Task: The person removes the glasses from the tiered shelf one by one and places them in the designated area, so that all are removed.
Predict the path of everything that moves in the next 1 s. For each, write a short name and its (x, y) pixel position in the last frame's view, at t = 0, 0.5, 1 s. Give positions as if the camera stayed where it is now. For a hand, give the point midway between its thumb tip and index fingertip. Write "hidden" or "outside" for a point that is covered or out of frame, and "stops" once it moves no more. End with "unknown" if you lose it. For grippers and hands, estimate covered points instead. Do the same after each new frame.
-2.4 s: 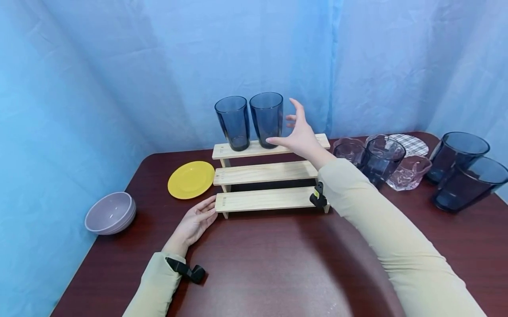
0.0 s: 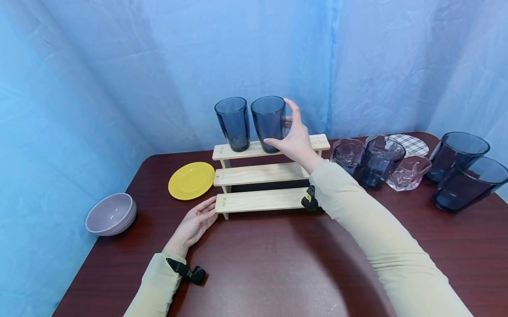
dark blue glass tumbler: (269, 124) (283, 121) hidden
right hand: (279, 119) (293, 118) unknown

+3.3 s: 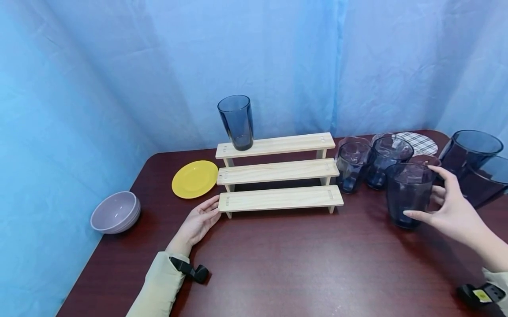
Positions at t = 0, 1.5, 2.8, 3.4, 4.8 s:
dark blue glass tumbler: (410, 195) (426, 188) (428, 184) stops
right hand: (417, 187) (442, 183) (454, 178) (434, 182) (306, 149)

